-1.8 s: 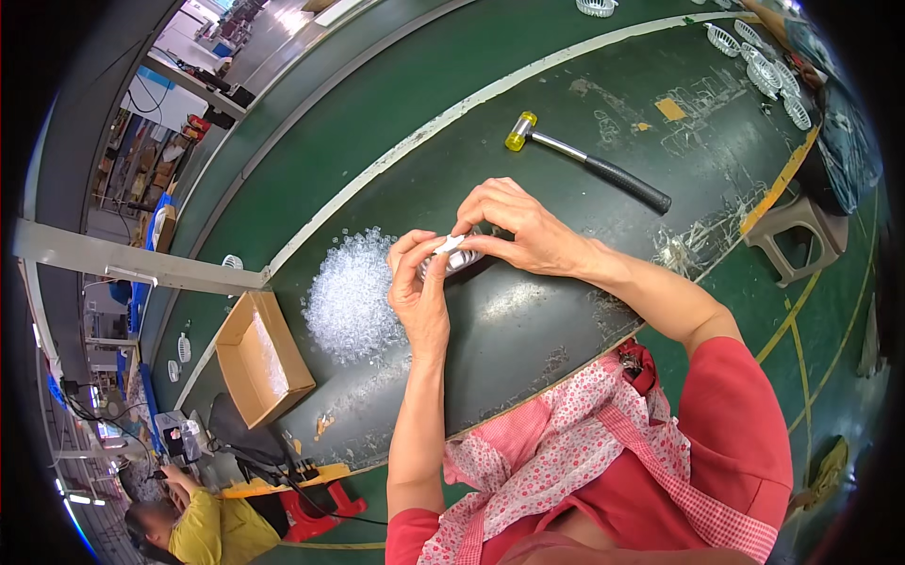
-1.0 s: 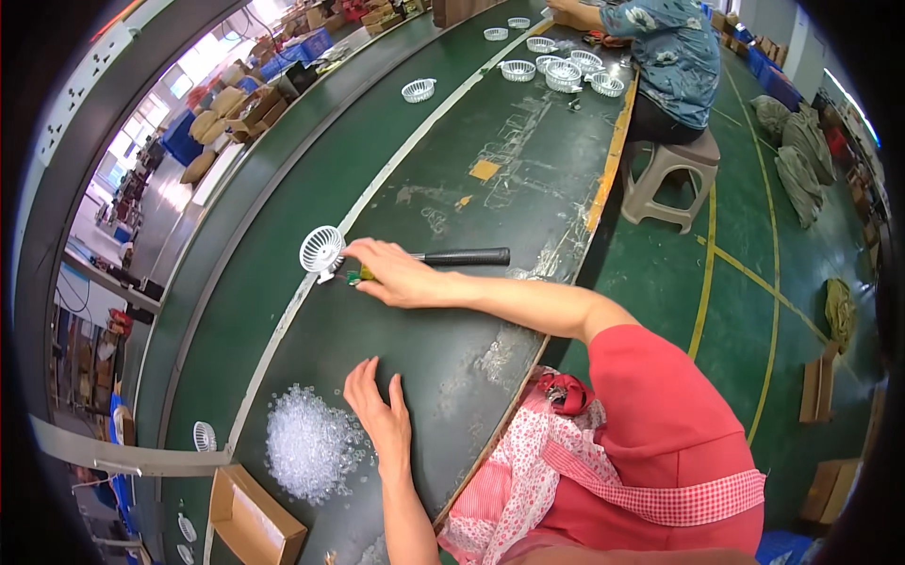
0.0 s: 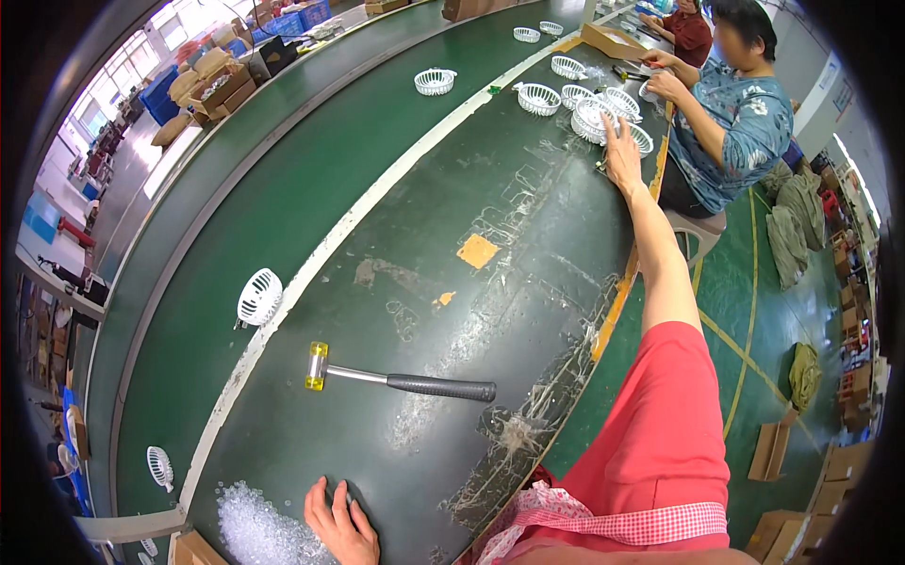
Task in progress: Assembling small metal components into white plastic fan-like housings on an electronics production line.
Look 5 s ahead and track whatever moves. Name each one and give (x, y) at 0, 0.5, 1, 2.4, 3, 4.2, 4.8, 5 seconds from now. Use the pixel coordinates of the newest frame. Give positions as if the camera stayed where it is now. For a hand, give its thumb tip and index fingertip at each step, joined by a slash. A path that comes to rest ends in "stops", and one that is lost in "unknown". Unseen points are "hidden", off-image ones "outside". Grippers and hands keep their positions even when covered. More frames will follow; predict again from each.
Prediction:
yellow-headed mallet: (397, 381) (397, 381) (397, 381) (397, 381) (397, 381) (397, 364) (366, 410) (384, 390)
white plastic fan housing: (594, 117) (526, 168) (407, 265) (282, 489) (278, 498) (324, 469) stops
white plastic fan housing: (590, 129) (521, 183) (411, 277) (404, 294) stops
white plastic fan housing: (636, 140) (580, 175) (506, 216) stops
left hand: (350, 505)/(340, 486) (349, 494)/(338, 477) (359, 483)/(347, 469) (320, 485)/(311, 479) (311, 490)/(305, 488) (351, 481)/(323, 470) (342, 484)/(314, 474) (286, 482)/(263, 473)
right hand: (613, 148)/(604, 115) (554, 201)/(539, 180) (443, 278)/(441, 260) (324, 476)/(313, 458) (321, 490)/(319, 479) (379, 368)/(362, 347) (358, 424)/(342, 400) (352, 392)/(328, 373)

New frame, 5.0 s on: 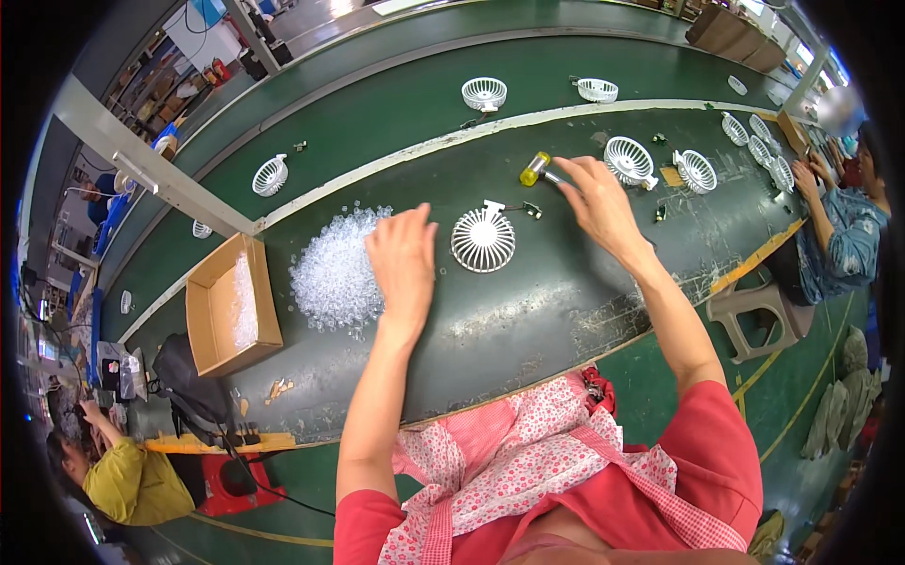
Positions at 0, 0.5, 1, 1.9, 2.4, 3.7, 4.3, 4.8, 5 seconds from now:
white plastic fan housing: (482, 240) (479, 243) (478, 258) (489, 253) (489, 262) (514, 255) (545, 68) (656, 74) (656, 74)
white plastic fan housing: (270, 175) (270, 175) (270, 175) (270, 175) (270, 175) (270, 175) (270, 175) (472, 89) (475, 142)
left hand: (435, 231)/(427, 207) (404, 222)/(402, 223) (439, 230)/(440, 223) (462, 239)/(458, 221) (460, 241)/(460, 229) (452, 231)/(456, 225) (486, 244)/(478, 219) (484, 246)/(467, 208) (491, 249)/(451, 195)
right hand: (563, 189)/(557, 166) (498, 214)/(499, 209) (487, 228)/(484, 216) (489, 228)/(488, 218) (489, 231)/(484, 221) (481, 222)/(481, 219) (533, 80)/(540, 69) (473, 120)/(473, 119) (471, 188)/(472, 183)

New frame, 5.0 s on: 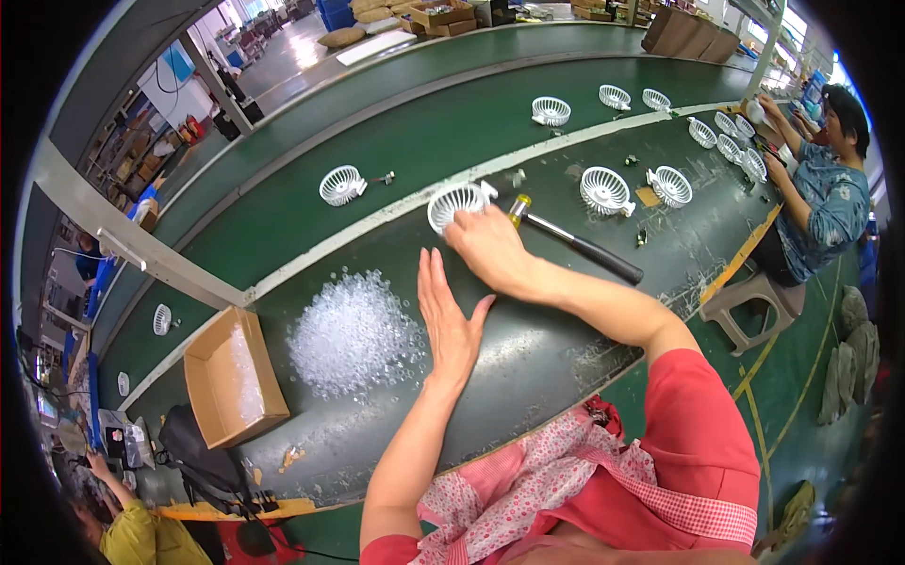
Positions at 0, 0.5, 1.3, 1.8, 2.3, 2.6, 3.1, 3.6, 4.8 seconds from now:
yellow-headed mallet: (575, 243) (575, 243) (575, 243) (575, 243) (575, 243) (575, 240) (568, 240) (592, 225) (592, 225)
white plastic fan housing: (458, 209) (472, 268) (443, 278) (482, 300) (490, 291) (487, 289) (485, 297) (482, 303) (481, 320)
left hand: (482, 299)/(437, 253) (467, 305)/(477, 271) (459, 299)/(459, 291) (477, 300)/(465, 286) (495, 316)/(478, 282) (498, 318)/(481, 284) (469, 306)/(457, 286) (429, 304)/(426, 301) (449, 295)/(447, 284)
right hand: (455, 242)/(455, 237) (497, 295)/(494, 256) (486, 289)/(481, 281) (488, 279)/(485, 281) (522, 260)/(518, 243) (557, 238)/(554, 222) (553, 239)/(548, 227) (493, 266)/(490, 259) (479, 286)/(477, 276)

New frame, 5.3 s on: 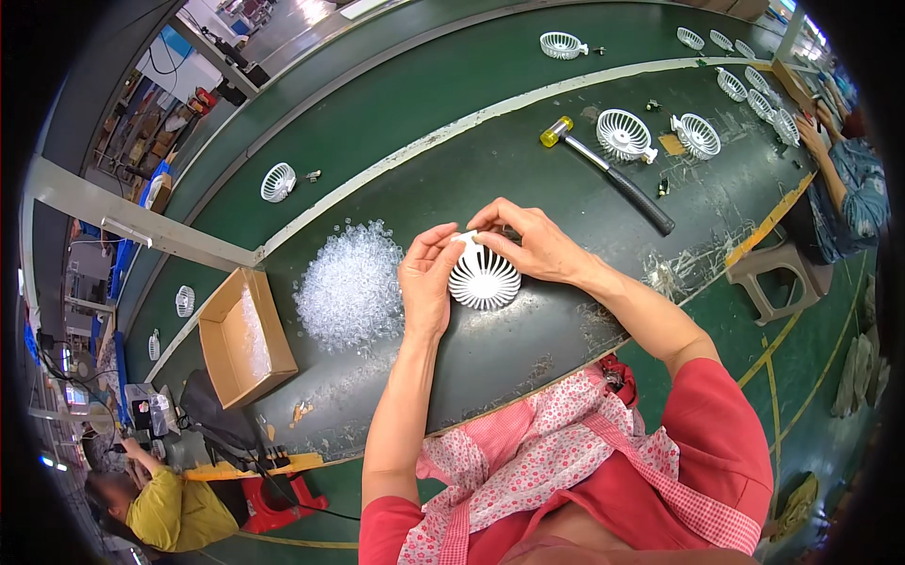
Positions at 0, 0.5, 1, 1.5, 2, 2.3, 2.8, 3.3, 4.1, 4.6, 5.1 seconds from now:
white plastic fan housing: (484, 275) (487, 272) (495, 80) (549, 41) stops
white plastic fan housing: (560, 45) (560, 45) (560, 45) (603, 29) (602, 30) (500, 82) (444, 228) (443, 240) (427, 237) (427, 235) (444, 225)
white plastic fan housing: (279, 182) (279, 182) (279, 182) (279, 182) (279, 182) (279, 182) (279, 182) (394, 118) (523, 107) stops
left hand: (456, 243)/(453, 228) (454, 240)/(454, 229) (489, 263)/(472, 232) (494, 274)/(485, 245) (498, 273)/(492, 246) (497, 262)/(468, 216) (503, 251)/(494, 230) (511, 253)/(510, 231) (471, 252)/(471, 233) (468, 252)/(471, 233) (469, 257)/(473, 245)
right hand: (481, 240)/(477, 225) (482, 233)/(482, 225) (496, 75)/(497, 60) (600, 59)/(604, 51) (589, 58)/(593, 56) (514, 148)/(507, 132) (420, 141)/(408, 124) (431, 125)/(431, 120) (494, 249)/(487, 222) (488, 256)/(487, 247) (492, 248)/(483, 244)

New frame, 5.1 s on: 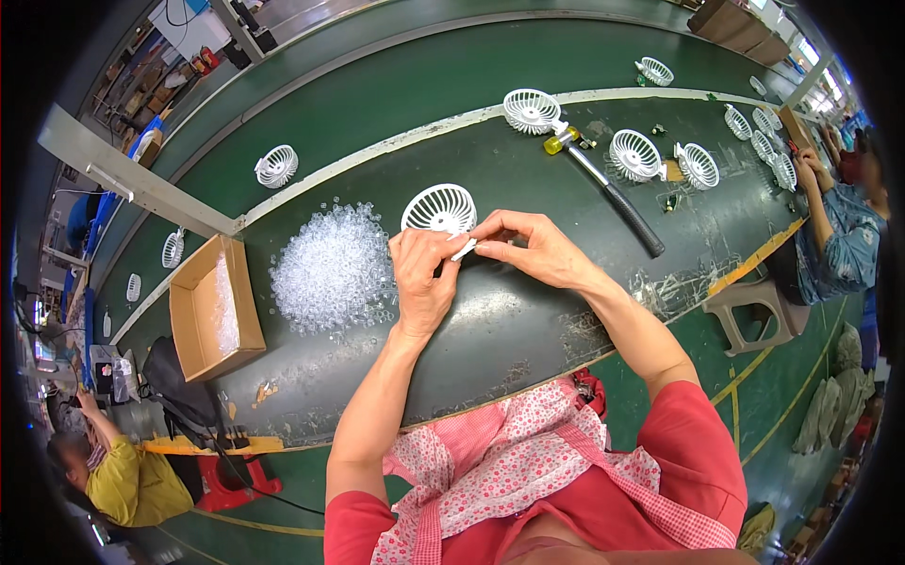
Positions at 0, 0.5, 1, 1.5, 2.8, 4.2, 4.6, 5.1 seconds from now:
yellow-headed mallet: (609, 186) (609, 186) (609, 186) (609, 186) (597, 207) stops
white plastic fan housing: (440, 216) (451, 220) (477, 225) (480, 236) (476, 242) (468, 271) (476, 282) (448, 111)
left hand: (456, 253)/(463, 241) (470, 260)/(472, 251) (487, 253)/(469, 215) (491, 262)/(478, 229) (417, 239)/(413, 222) (442, 233)/(443, 220) (456, 246)/(453, 236) (473, 242)/(453, 209)
right hand: (481, 247)/(473, 241) (487, 265)/(488, 254) (496, 185)/(500, 187) (501, 205)/(499, 199) (563, 207)/(556, 183) (472, 224)/(472, 217) (472, 232)/(465, 229) (457, 100)/(458, 92)

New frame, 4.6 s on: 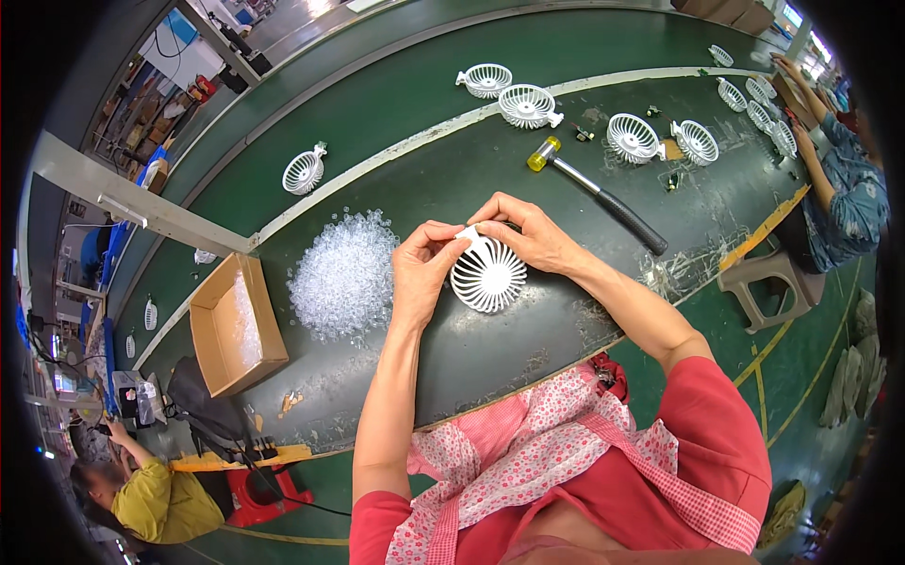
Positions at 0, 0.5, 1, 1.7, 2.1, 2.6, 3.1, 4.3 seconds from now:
white plastic fan housing: (632, 138) (632, 138) (632, 138) (632, 138) (632, 138) (647, 140) (712, 189) (712, 189)
white plastic fan housing: (488, 274) (443, 111) (494, 57) stops
white plastic fan housing: (486, 79) (486, 79) (528, 66) (359, 113) (379, 105) (558, 72) (650, 98) (650, 98)
white plastic fan housing: (303, 171) (303, 171) (303, 171) (344, 142) (365, 127) (542, 89) (637, 109) (637, 109)
white plastic fan housing: (205, 256) (205, 256) (205, 256) (205, 256) (205, 256) (205, 256) (205, 256) (420, 156)
left hand: (466, 242)/(462, 232) (482, 237)/(459, 207) (496, 244)/(487, 221) unknown
right hand: (480, 227)/(474, 224) (452, 100)/(453, 92) (524, 80)/(527, 69) (394, 135)/(367, 123) (399, 132)/(392, 127) (570, 107)/(564, 98) (549, 120)/(538, 96) (504, 170)/(490, 162)

